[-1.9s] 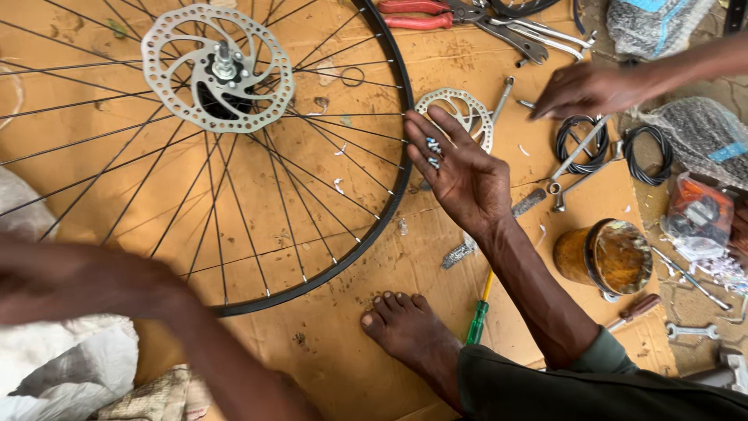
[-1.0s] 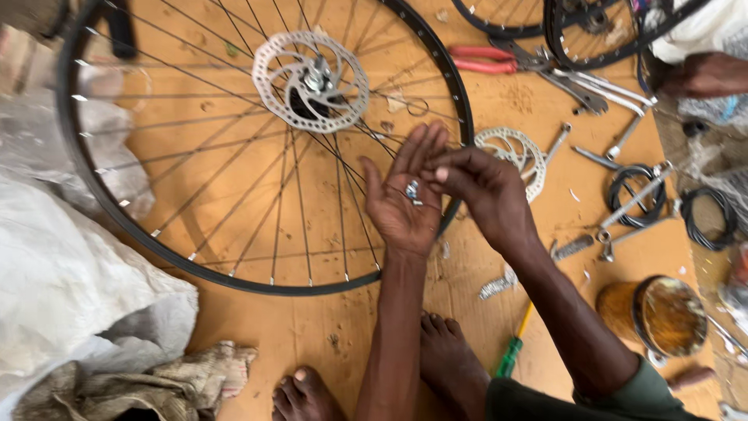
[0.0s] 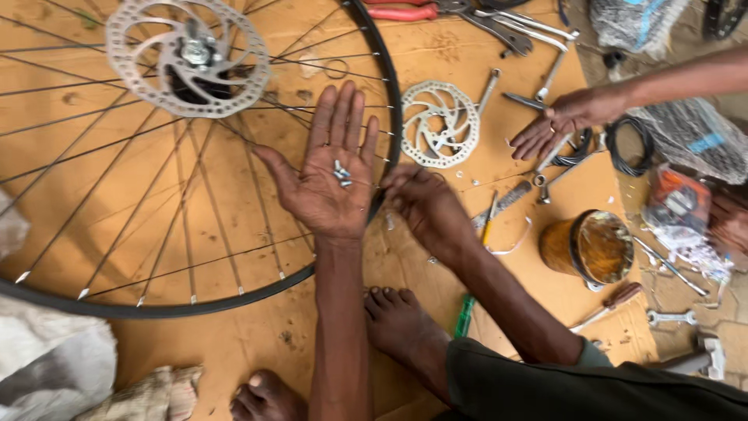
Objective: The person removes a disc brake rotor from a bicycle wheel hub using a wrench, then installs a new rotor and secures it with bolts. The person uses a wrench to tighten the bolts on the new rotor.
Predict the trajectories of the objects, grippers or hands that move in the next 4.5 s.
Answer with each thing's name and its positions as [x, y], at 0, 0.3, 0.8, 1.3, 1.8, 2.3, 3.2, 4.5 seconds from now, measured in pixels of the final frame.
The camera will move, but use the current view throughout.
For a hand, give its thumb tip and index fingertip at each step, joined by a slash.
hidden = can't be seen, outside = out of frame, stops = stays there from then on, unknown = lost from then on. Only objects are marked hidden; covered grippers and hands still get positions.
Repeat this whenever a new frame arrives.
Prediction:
black spoked bicycle wheel: [193, 80] [193, 80] [193, 80] [193, 80] [193, 80] [196, 95] [193, 80] [189, 95]
silver disc brake rotor: [188, 54] [188, 54] [188, 54] [188, 54] [188, 54] [189, 70] [186, 53] [185, 65]
handful of small silver bolts: [341, 174] [340, 176] [350, 173] [426, 177] hidden hidden hidden hidden
left hand: [253, 153]/[330, 91] [257, 152]/[329, 96] [272, 150]/[340, 96] [367, 139]/[369, 101] [151, 156]/[99, 139] [234, 149]/[193, 171] [238, 119]/[182, 127] [224, 118]/[247, 126]
right hand: [402, 184]/[397, 176] [435, 191]/[433, 182] [450, 166]/[448, 163] [446, 156]/[432, 155] [454, 194]/[456, 190] [457, 195]/[455, 184] [410, 165]/[410, 162] [220, 75]/[214, 66]

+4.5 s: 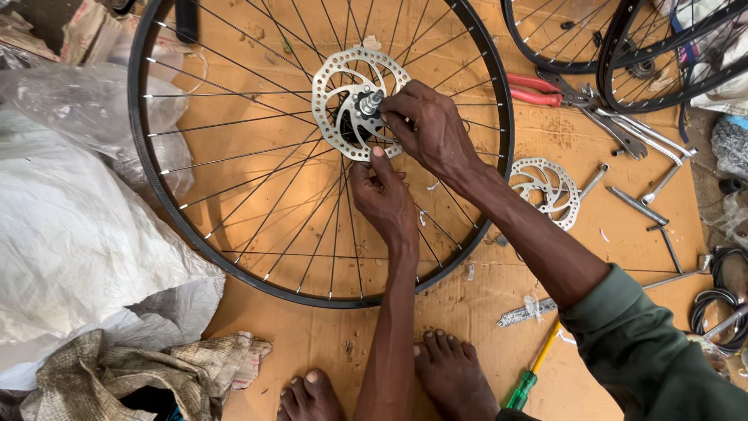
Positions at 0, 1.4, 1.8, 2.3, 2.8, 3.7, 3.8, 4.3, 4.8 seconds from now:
black spoked bicycle wheel: [339, 123] [337, 113] [345, 108] [344, 109] [344, 110] [345, 114] [346, 114] stops
left hand: [378, 150]/[387, 161] [367, 106]/[362, 99] [369, 116]/[363, 104] [372, 116]/[359, 106] [365, 117]/[357, 110] [362, 108]/[354, 93] [356, 108]/[352, 101] [358, 106]/[354, 95] [331, 107]/[328, 77]
right hand: [387, 117]/[385, 110] [388, 107]/[397, 104] [388, 112]/[394, 107] [386, 111]/[396, 110] [390, 115]/[395, 110] [415, 193]/[406, 175] [418, 194]/[405, 179] [425, 193]/[418, 181] [397, 130]/[394, 119]

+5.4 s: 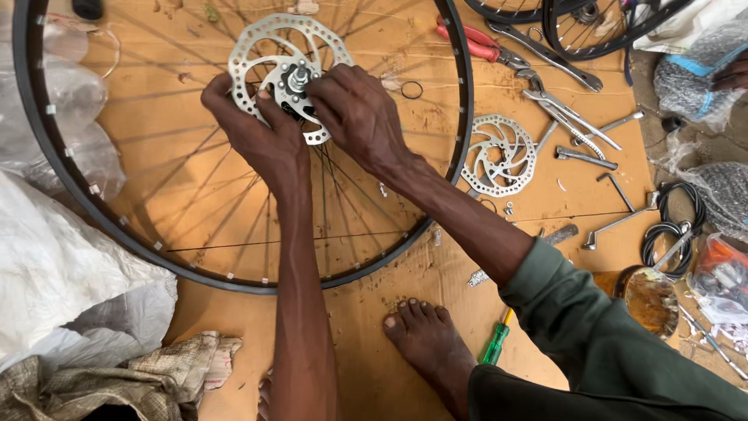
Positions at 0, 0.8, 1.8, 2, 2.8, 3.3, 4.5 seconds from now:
black spoked bicycle wheel: [275, 94] [273, 96] [270, 93] [268, 95] [269, 95] [268, 95] [292, 103]
left hand: [259, 95]/[235, 77] [261, 107]/[228, 97] [254, 103]/[226, 95] [257, 105]/[226, 96] [258, 109]/[228, 98] [257, 107]/[223, 95] [325, 99]/[270, 81]
right hand: [314, 98]/[313, 89] [312, 97]/[314, 90] [307, 101]/[306, 84] [305, 99]/[306, 89] [300, 105]/[305, 86] [302, 95]/[314, 90] [511, 151]/[545, 131]

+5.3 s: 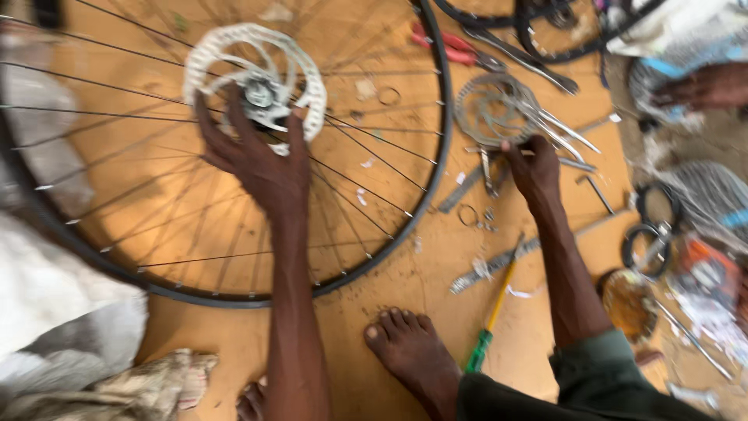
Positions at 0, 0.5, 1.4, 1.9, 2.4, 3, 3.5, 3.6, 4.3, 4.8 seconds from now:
black spoked bicycle wheel: [245, 105] [240, 107] [218, 111] [216, 112] [216, 113] [218, 114] [215, 113] [218, 114] [221, 114] [211, 108]
silver disc brake rotor: [255, 89] [250, 94] [233, 92] [235, 90] [236, 91] [238, 88] [239, 89] [237, 89] [242, 89] [234, 93]
silver disc brake rotor: [497, 111] [468, 114] stops
small T-handle wrench: [485, 166] [471, 164] [254, 59] [257, 58] [256, 60] [261, 61] [269, 78] [263, 62] [257, 73] [254, 55]
left hand: [296, 113]/[230, 85] [305, 122]/[187, 100] [271, 92]/[164, 100] [273, 91]/[168, 98] [274, 92]/[167, 99] [272, 83]/[172, 98] [277, 83]/[175, 95] [272, 85]/[172, 97] [275, 83]/[183, 94] [274, 78]/[217, 61]
right hand: [501, 143]/[518, 147] [472, 168]/[487, 160] [260, 54]/[255, 35] [261, 41]/[262, 26] [262, 50]/[266, 36] [264, 48]/[267, 31] [284, 51]/[266, 66] [278, 41]/[269, 42] [269, 44]/[254, 57] [246, 72]/[227, 33]

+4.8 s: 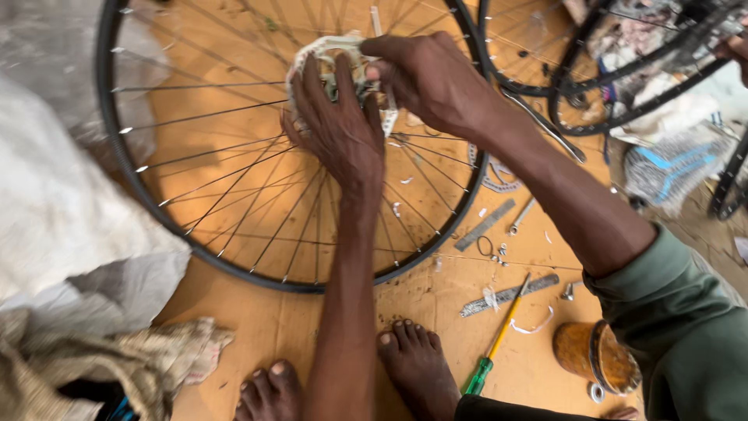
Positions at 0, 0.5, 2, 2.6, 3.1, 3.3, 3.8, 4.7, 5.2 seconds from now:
black spoked bicycle wheel: [318, 99] [323, 99] [329, 97] [328, 98] [329, 99] [328, 99] [329, 100] [334, 101] [335, 102]
silver disc brake rotor: [341, 91] [350, 93] [349, 92] [346, 90] [348, 91] [348, 91] [348, 92] [355, 93] [359, 92]
small T-handle wrench: [381, 64] [377, 50] [376, 53] [389, 72] [391, 70] [377, 61] [371, 59] [376, 81] [406, 47]
left hand: [378, 88]/[339, 62] [382, 85]/[376, 82] [377, 84]/[372, 80] [368, 90]/[372, 76] [376, 83]/[372, 67] [379, 87]/[376, 76] [378, 85]/[375, 78] [372, 108]/[324, 62] [382, 110]/[354, 72]
right hand: [375, 75]/[366, 42] [363, 34]/[401, 62] [421, 70]/[401, 50] [390, 82]/[440, 75] [407, 68]/[405, 46] [375, 60]/[419, 70] [376, 60]/[423, 85] [388, 82]/[414, 73] [428, 36]/[428, 29]

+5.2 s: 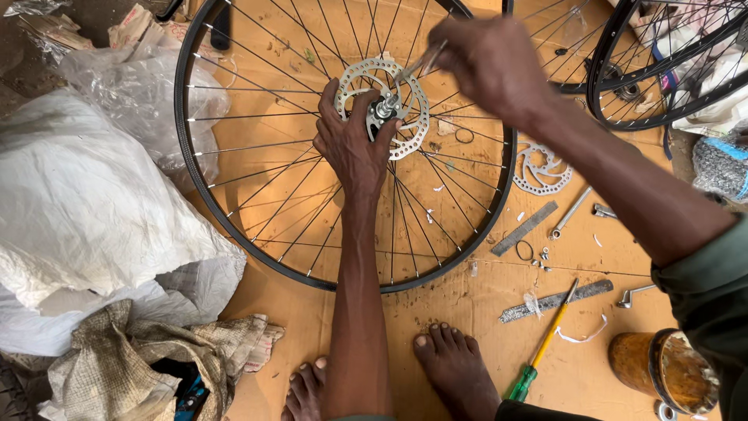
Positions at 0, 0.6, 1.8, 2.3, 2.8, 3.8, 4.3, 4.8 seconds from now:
small T-handle wrench: [418, 64] [394, 91] [393, 92] [392, 98] [375, 106] [351, 106] [372, 91] [359, 101]
left hand: [403, 123]/[375, 91] [403, 116]/[375, 102] [387, 99]/[385, 88] [376, 101]/[378, 90] [368, 112]/[364, 98] [367, 111]/[364, 97] [370, 104]/[360, 85] [374, 104]/[367, 86]
right hand: [438, 52]/[438, 46] [407, 85]/[404, 72] [379, 65]/[411, 70] [393, 92]/[428, 90] [367, 96]/[384, 71] [377, 118]/[353, 93] [369, 96]/[414, 100] [364, 97]/[417, 97]

